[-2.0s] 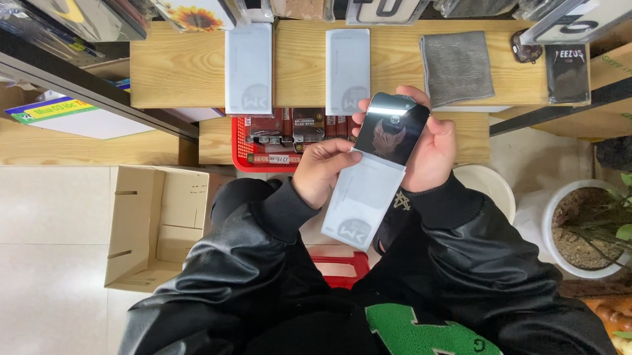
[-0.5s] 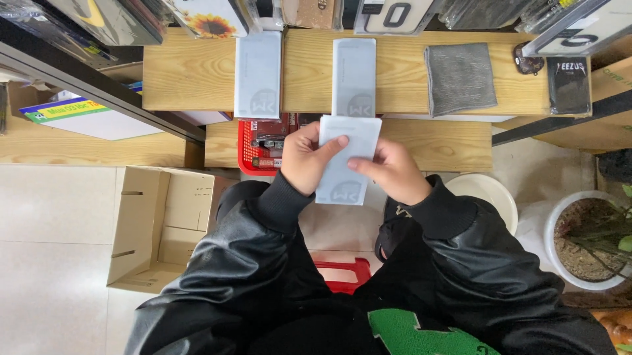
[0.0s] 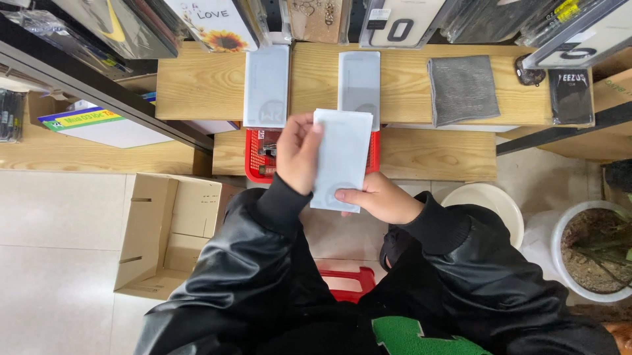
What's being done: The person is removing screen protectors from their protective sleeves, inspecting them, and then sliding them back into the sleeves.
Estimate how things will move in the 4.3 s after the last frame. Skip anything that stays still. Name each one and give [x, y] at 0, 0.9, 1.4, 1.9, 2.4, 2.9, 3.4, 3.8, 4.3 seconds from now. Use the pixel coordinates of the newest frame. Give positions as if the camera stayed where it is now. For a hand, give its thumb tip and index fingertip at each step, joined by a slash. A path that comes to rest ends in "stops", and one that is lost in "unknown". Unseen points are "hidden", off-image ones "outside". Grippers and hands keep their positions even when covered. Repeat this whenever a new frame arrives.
white WK protective sleeve: [341, 161] [356, 179] [340, 162] [331, 159] [329, 156] [355, 128] [251, 89] [266, 85] [266, 80]
left hand: [316, 124]/[319, 121] [364, 158]/[355, 148] [330, 129]/[326, 122] [302, 113]/[300, 117] [292, 106]/[291, 122] [330, 129]/[319, 126] [242, 102]/[223, 72] [265, 107]/[259, 91] [292, 108]/[261, 83]
right hand: [329, 194]/[328, 206] [387, 138]/[376, 148] [343, 164]/[338, 175] [340, 181]/[339, 196] [339, 175]/[336, 192] [357, 150]/[351, 167] [357, 150]/[353, 163] [353, 158]/[349, 166] [371, 119]/[381, 117]

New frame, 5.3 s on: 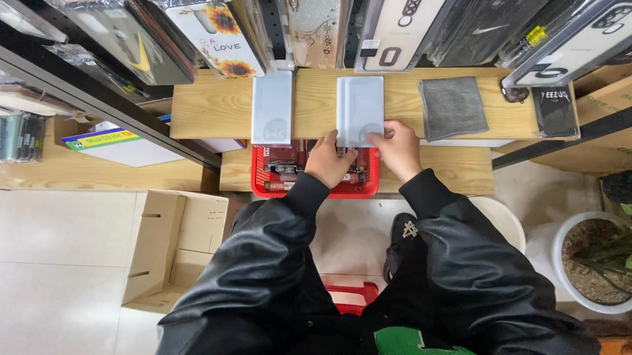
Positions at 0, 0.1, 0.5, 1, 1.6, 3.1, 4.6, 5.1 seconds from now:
white WK protective sleeve: [363, 110] [362, 112] [377, 118] [321, 169] [314, 170] [376, 219] [307, 184] [285, 170]
black glass screen protector: hidden hidden hidden hidden [344, 127] [447, 143] [347, 196] [318, 174]
left hand: [355, 152]/[336, 132] [353, 151]/[338, 135] [349, 145]/[331, 129] [324, 148]/[363, 124] [329, 152]/[379, 163] [377, 213]/[420, 220] [323, 152]/[352, 143] [283, 133]/[336, 134]
right hand: [368, 137]/[380, 126] [369, 136]/[379, 126] [388, 141]/[389, 137] [342, 210]/[339, 218] [342, 203]/[342, 198] [513, 109]/[466, 89] [355, 218]/[337, 171] [335, 271]/[307, 234]

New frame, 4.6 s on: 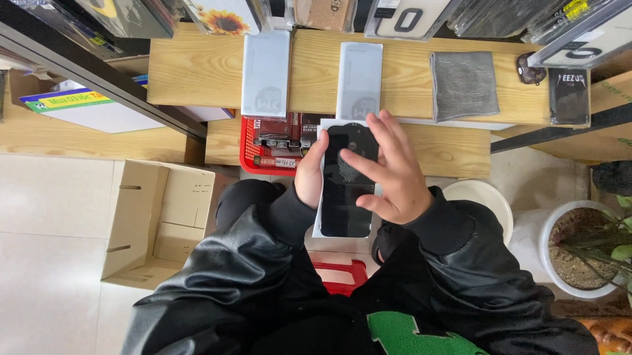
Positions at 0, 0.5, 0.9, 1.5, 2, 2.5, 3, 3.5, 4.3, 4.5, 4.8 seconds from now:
white WK protective sleeve: [323, 183] [295, 164] [323, 189] [308, 181] [314, 190] [320, 209] [304, 182] [315, 202] [326, 220] [327, 205] [327, 191]
black glass screen protector: [349, 180] [319, 156] [350, 186] [334, 170] [341, 180] [351, 196] [330, 161] [343, 182] [354, 197] [353, 192] [354, 185]
left hand: [325, 130]/[358, 122] [281, 106]/[341, 111] [330, 139]/[365, 137] [306, 118]/[364, 128] [323, 128]/[370, 131] [339, 150]/[372, 147] [299, 116]/[354, 123] [324, 130]/[368, 132] [336, 149]/[366, 152] [336, 147]/[366, 143] [326, 141]/[365, 135]
right hand: [358, 207]/[341, 153] [334, 263]/[305, 222] [367, 197]/[346, 150] [339, 258]/[312, 212] [341, 233]/[315, 194] [378, 191]/[358, 141] [331, 266]/[299, 226] [339, 229]/[315, 187] [365, 189]/[356, 134] [367, 182]/[362, 127] [371, 175]/[370, 119]

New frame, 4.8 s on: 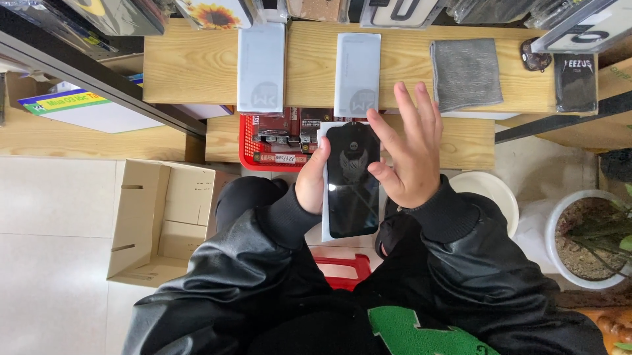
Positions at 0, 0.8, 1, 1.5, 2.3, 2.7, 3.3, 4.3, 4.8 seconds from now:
white WK protective sleeve: [325, 187] [318, 182] [313, 174] [297, 166] [280, 159] [276, 161] [292, 176] [316, 179] [333, 196]
black glass screen protector: [353, 180] [344, 175] [331, 169] [315, 162] [300, 143] [296, 140] [306, 142] [327, 148] [356, 182]
left hand: [323, 137]/[363, 129] [320, 121]/[353, 122] [310, 108]/[330, 107] [287, 111]/[302, 101] [260, 103]/[311, 102] [255, 103]/[309, 89] [250, 110]/[275, 79] [279, 110]/[302, 95] [345, 147]/[361, 117]
right hand: [369, 170]/[367, 112] [380, 202]/[370, 126] [376, 231]/[352, 162] [369, 249]/[342, 194] [367, 249]/[339, 199] [368, 249]/[337, 200] [354, 236]/[328, 192] [351, 249]/[331, 202] [366, 234]/[337, 185]

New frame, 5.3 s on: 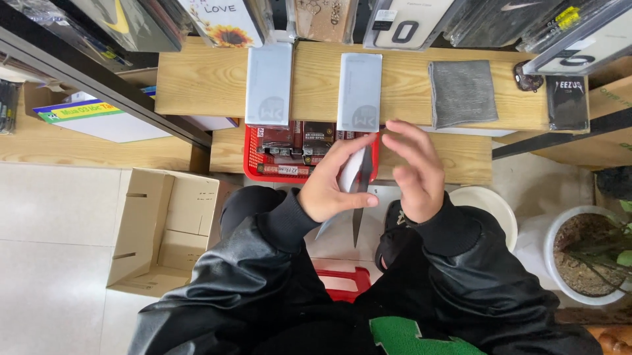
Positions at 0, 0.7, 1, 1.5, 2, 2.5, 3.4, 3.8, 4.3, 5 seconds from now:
white WK protective sleeve: [347, 177] [339, 159] [349, 167] [319, 166] [330, 164] [337, 166] [344, 185] [345, 162] [348, 171] [363, 172]
black glass screen protector: [361, 187] [352, 167] [365, 167] [403, 171] [400, 171] [405, 168] [435, 145] [424, 143] [419, 142] [390, 142]
left hand: [381, 207]/[372, 133] [373, 180]/[344, 117] [379, 186]/[353, 125] [318, 132]/[330, 119] [333, 135]/[333, 147] [339, 143]/[333, 146] [353, 156]/[360, 151] [352, 157]/[357, 154] [358, 164]/[363, 162] [358, 162]/[367, 163]
right hand: [398, 170]/[384, 138] [403, 148]/[399, 154] [360, 183]/[357, 132] [451, 146]/[376, 134] [451, 150]/[373, 133] [447, 159]/[384, 130] [495, 128]/[464, 86] [475, 122]/[457, 99] [460, 120]/[455, 110] [406, 141]/[418, 113]

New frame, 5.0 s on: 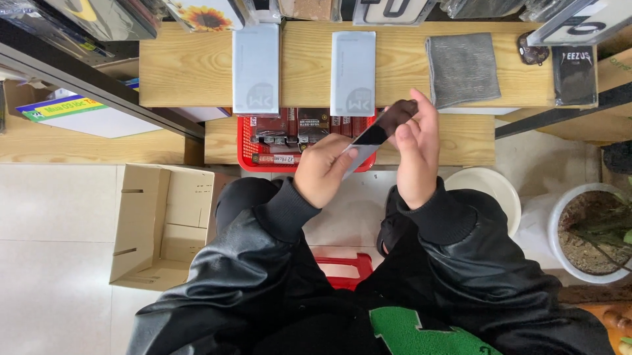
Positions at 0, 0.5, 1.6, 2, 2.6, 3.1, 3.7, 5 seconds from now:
white WK protective sleeve: [357, 160] [344, 181] [350, 174] [350, 174] [324, 154] [361, 179] [346, 166] [357, 167]
black glass screen protector: [384, 126] [354, 133] hidden hidden hidden hidden hidden hidden
left hand: [351, 149]/[361, 150] [342, 137]/[351, 149] [357, 150]/[349, 136] [363, 153]/[355, 142] [276, 110]/[297, 111] [352, 153]/[341, 167] [328, 136]/[330, 154] [372, 162]/[358, 152]
right hand: [400, 125]/[413, 93] [354, 161]/[357, 123] [363, 154]/[364, 133] [365, 151]/[366, 131] [322, 197]/[325, 212] [378, 145]/[378, 167] [341, 166]/[346, 179] [368, 141]/[366, 144]

